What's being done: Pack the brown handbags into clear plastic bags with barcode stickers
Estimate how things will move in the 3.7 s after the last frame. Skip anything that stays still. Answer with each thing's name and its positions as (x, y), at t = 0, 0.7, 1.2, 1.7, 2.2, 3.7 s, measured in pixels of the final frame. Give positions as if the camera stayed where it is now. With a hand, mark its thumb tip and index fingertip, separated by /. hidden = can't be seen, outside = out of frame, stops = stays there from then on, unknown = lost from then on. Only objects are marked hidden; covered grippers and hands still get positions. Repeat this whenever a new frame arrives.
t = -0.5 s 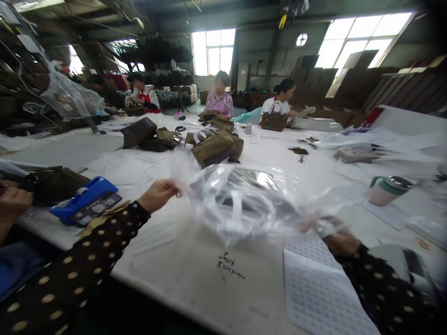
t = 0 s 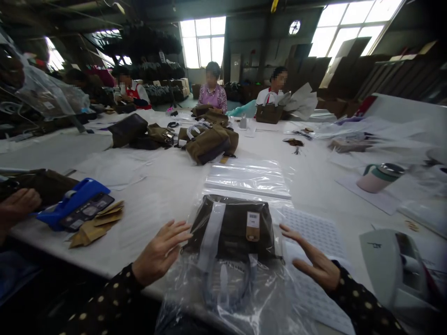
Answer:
small barcode sticker: hidden hidden hidden hidden (349, 266) (241, 201)
left hand: (183, 253)/(197, 243) (304, 249)/(303, 245) (338, 277)/(326, 258) (346, 286)/(331, 260) (348, 287)/(337, 264) (223, 233)/(220, 216)
right hand: (283, 267)/(274, 243) (337, 294)/(347, 279) (359, 298)/(368, 288) (358, 300)/(366, 291) (359, 296)/(366, 287) (248, 197)/(240, 202)

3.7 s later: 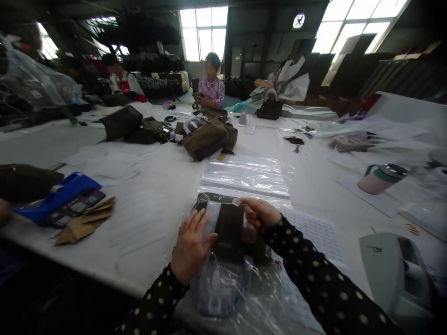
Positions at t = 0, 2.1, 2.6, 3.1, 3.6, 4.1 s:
brown handbag: (227, 231) (222, 245) (226, 243) (230, 241) (230, 181) (223, 224)
clear plastic bag: (227, 265) (206, 254) (219, 241) (237, 225) (238, 155) (222, 253)
left hand: (216, 236)/(214, 217) (70, 312)/(122, 268) (135, 225)/(141, 184) (124, 165)/(141, 169) (113, 97)/(130, 95) (146, 290)/(151, 297)
right hand: (244, 198)/(236, 203) (163, 232)/(167, 227) unknown

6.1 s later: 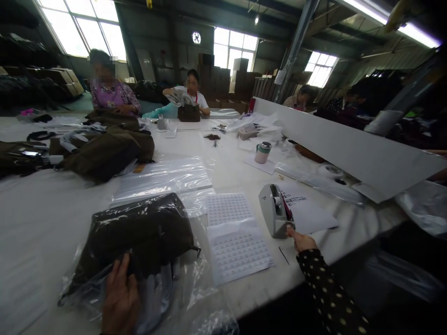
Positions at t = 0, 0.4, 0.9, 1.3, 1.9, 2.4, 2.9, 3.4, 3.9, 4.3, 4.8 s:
clear plastic bag: (147, 263) (147, 264) (143, 276) (133, 293) (122, 295) (115, 300) (122, 299) (125, 294) (124, 293) (147, 282) (134, 326)
piece of clear tape: hidden (286, 213) (295, 235) (113, 269) (112, 260) (101, 276) (115, 275) (111, 276) hidden hidden hidden
left hand: (134, 274)/(127, 254) (135, 274)/(126, 255) (133, 277)/(123, 258) (128, 284)/(104, 273) (128, 285)/(104, 272) (120, 285)/(97, 275) (114, 285)/(117, 278) (114, 287)/(113, 271) (117, 301)/(119, 277) outside outside

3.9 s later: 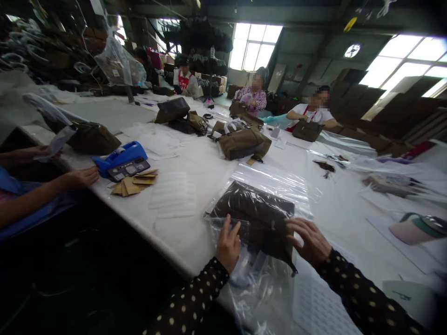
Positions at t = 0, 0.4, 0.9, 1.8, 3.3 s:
clear plastic bag: (253, 247) (255, 250) (255, 271) (246, 249) (246, 240)
left hand: (235, 243)/(242, 230) outside/(253, 305) (218, 291)/(223, 290) (238, 229)/(235, 229) (239, 259)/(236, 236)
right hand: (288, 238)/(285, 231) (300, 285)/(289, 287) (294, 300)/(285, 298) (278, 277)/(291, 272) (236, 233)/(242, 233)

